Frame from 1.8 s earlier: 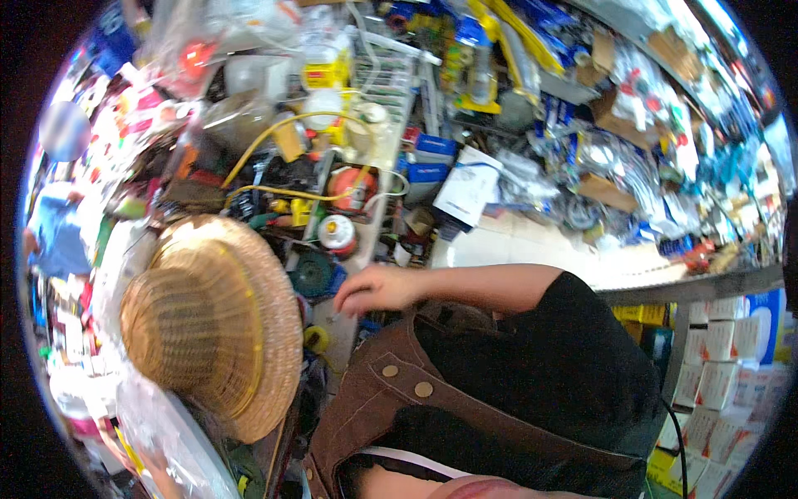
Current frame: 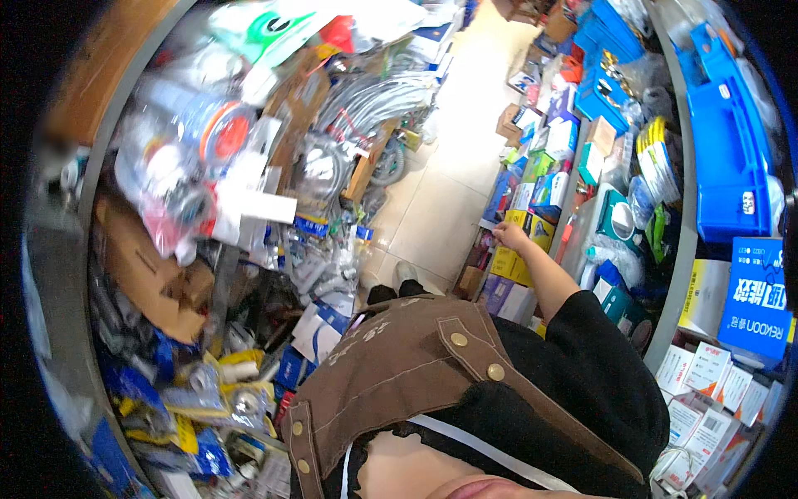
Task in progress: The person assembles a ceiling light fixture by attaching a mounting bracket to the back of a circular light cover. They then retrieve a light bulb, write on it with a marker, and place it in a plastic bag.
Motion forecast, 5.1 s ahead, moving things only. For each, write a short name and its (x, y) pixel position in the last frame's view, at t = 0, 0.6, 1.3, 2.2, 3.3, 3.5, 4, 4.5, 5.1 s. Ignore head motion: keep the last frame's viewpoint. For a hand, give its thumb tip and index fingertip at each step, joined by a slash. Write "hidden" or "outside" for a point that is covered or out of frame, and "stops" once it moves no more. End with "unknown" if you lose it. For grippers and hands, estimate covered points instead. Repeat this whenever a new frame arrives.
drain hose in blue and clear packaging: (206, 457) (206, 457) (175, 467) outside outside outside outside stops
left hand: (336, 359)/(334, 354) (331, 315)/(329, 313) (189, 462)/(200, 470) outside outside outside outside outside outside
right hand: (493, 231)/(495, 236) (464, 192)/(466, 195) (344, 231)/(340, 224) (299, 290)/(294, 287) (388, 473)/(381, 472) (391, 481)/(384, 479) outside outside outside

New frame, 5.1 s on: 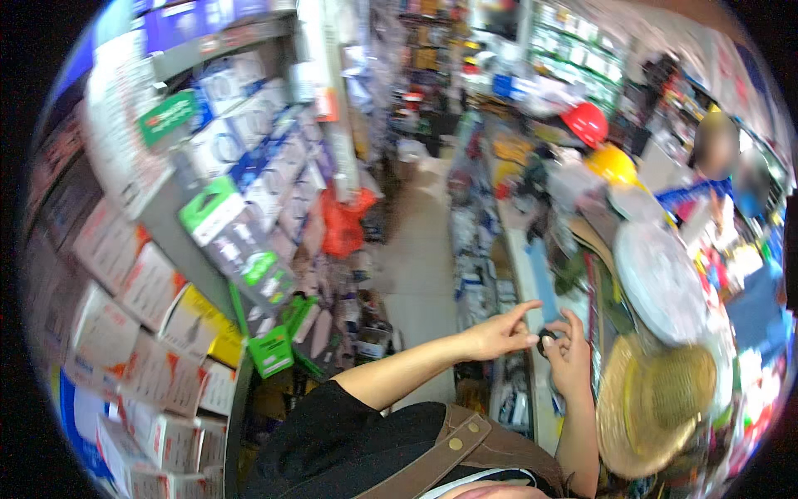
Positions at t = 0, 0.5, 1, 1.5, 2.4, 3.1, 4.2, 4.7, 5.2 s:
white and orange light bulb box: hidden (95, 340) (95, 340) (71, 343) hidden hidden hidden (509, 354) (558, 351)
left hand: (534, 341)/(537, 305) (456, 316)/(450, 258) (156, 434)/(119, 415) (85, 358)/(47, 321) unknown
right hand: (549, 339)/(563, 310) (467, 272)/(438, 278) (401, 329)/(394, 326) (415, 359)/(409, 355) (417, 380)/(411, 377) (414, 394)/(407, 387) (425, 383)/(420, 376) (565, 379)/(533, 299) (578, 370)/(597, 338)

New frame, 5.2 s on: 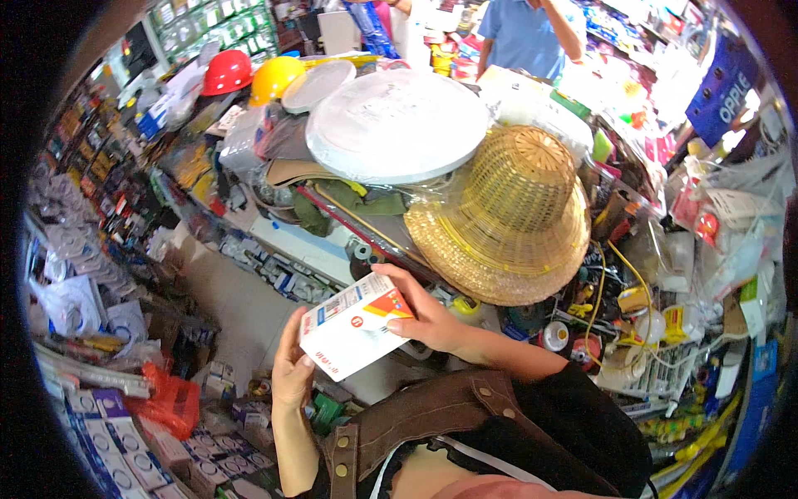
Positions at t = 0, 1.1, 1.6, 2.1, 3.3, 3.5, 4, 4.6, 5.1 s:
white and orange light bulb box: (357, 326) (598, 269) (591, 265) (645, 279) (633, 289) (633, 289) (630, 291) stops
white LED light bulb: hidden hidden (534, 209) (438, 33) (444, 87) (443, 94) (433, 103) (432, 105) (414, 117)
left hand: (316, 354)/(304, 309) (582, 300)/(597, 278) (550, 281)/(574, 244) (406, 55)/(431, 50) (407, 107)/(420, 97) (406, 117)/(418, 104) (399, 126)/(411, 113) (390, 130)/(408, 120) (370, 138)/(408, 127)
right hand: (389, 329)/(377, 268) (640, 284)/(627, 255) (620, 304)/(638, 265) (674, 320)/(676, 294) (664, 321)/(666, 297) unknown

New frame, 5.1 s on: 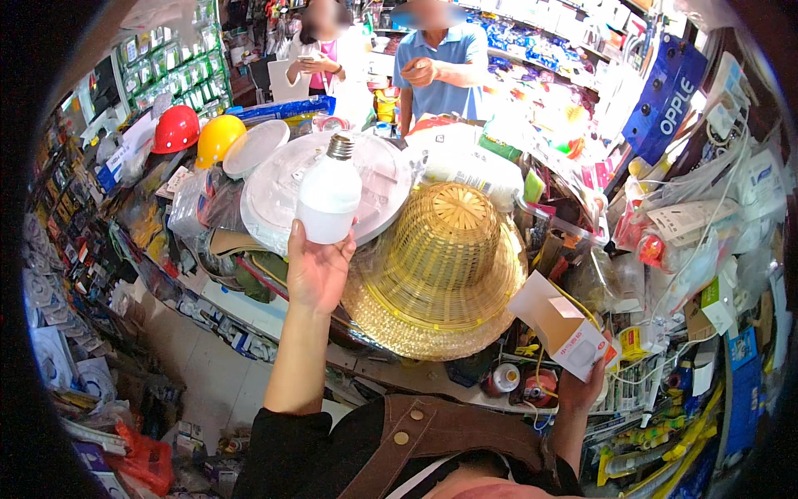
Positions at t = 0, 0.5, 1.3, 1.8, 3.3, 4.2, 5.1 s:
white and orange light bulb box: (569, 332) (563, 333) (627, 403) (643, 444) hidden (645, 412) (636, 423)
white LED light bulb: (329, 195) (321, 231) (607, 98) (627, 98) (638, 109) (628, 102) (626, 100)
left hand: (288, 221)/(325, 204) (272, 254)/(321, 231) (607, 93)/(584, 75) (627, 91)/(607, 79) (695, 68)/(684, 43) (686, 61)/(654, 20) (690, 65)/(655, 25)
right hand: (604, 360)/(605, 332) (602, 359)/(602, 331) (649, 439)/(658, 416) (651, 479)/(659, 465) unknown

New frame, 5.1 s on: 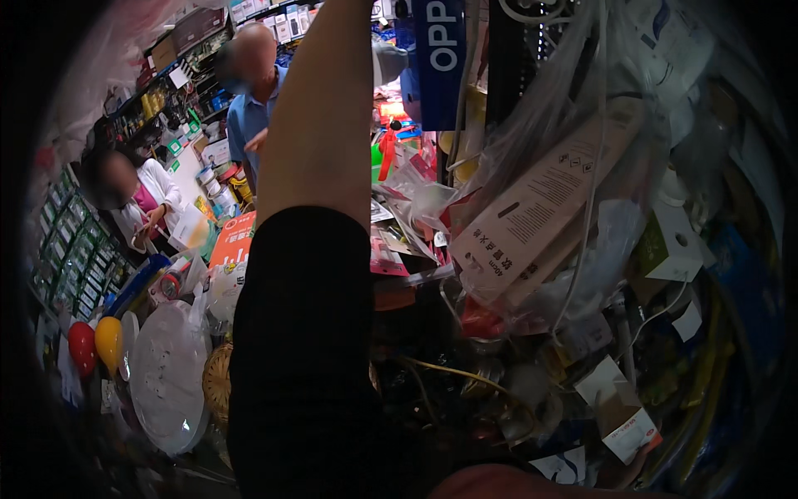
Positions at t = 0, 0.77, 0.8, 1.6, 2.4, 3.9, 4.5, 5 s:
white and orange light bulb box: (620, 415) (624, 434) (626, 436) (626, 427) (529, 428) (427, 346) stops
white LED light bulb: (387, 62) (388, 59) (389, 58) (167, 348) (207, 485) (226, 481) (239, 487) (243, 488)
left hand: outside (394, 84)/(388, 42) (391, 79)/(389, 39) (131, 349)/(164, 305) (182, 489)/(194, 459) (192, 482)/(215, 453) (207, 484)/(234, 465) (209, 490)/(240, 463)
right hand: (650, 447)/(645, 432) (654, 471)/(665, 437) (655, 472)/(666, 439) (660, 459)/(667, 426) (560, 460)/(540, 425) (429, 426)/(432, 417) (431, 421)/(432, 416) (442, 415)/(445, 410)

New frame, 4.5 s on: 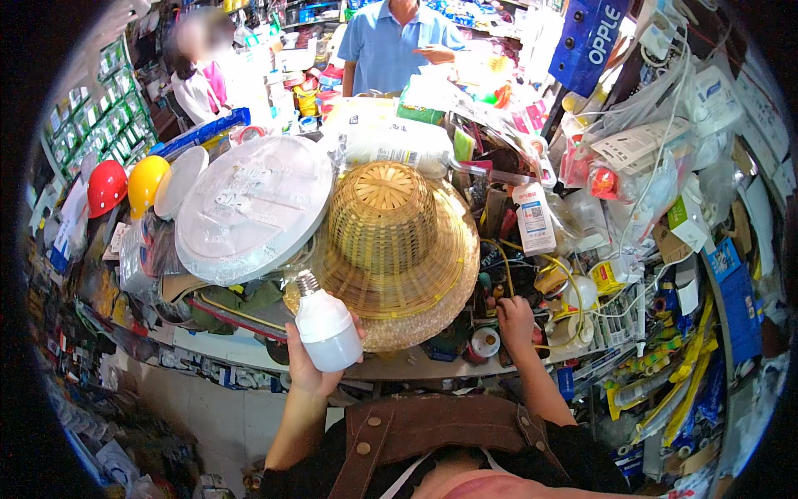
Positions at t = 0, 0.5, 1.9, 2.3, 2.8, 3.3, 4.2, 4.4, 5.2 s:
white LED light bulb: (325, 327) (333, 326) (426, 353) (432, 343) (435, 347) (436, 350) (436, 357) stops
black marker pen: hidden hidden (575, 286) (508, 347) (512, 354) (515, 351) stops
black marker cap: hidden hidden hidden (406, 315) (410, 317) (414, 319) (421, 321) stops
left hand: (278, 320)/(329, 297) (284, 325)/(336, 296) (406, 360)/(434, 335) (429, 365)/(426, 315) (433, 369)/(430, 318) (432, 372)/(432, 322) (426, 375)/(433, 326) (424, 377)/(435, 327) (423, 381)/(436, 331)
right hand: (501, 308)/(504, 302) (527, 290)/(529, 286) (585, 296)/(574, 285) (474, 345)/(474, 333) (468, 345)/(474, 341) (473, 345)/(479, 343) (477, 347)/(483, 346) stops

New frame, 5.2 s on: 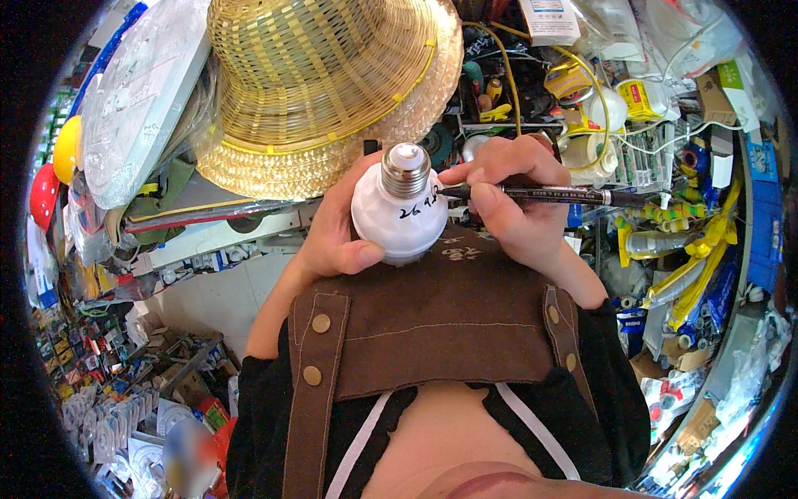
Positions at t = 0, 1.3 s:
white LED light bulb: (400, 210) (426, 236)
black marker pen: (545, 196) (426, 152)
black marker cap: (372, 147) (397, 183)
left hand: (375, 253)/(400, 153) (407, 265)/(435, 195)
right hand: (469, 187)/(481, 193) (409, 178)/(407, 161)

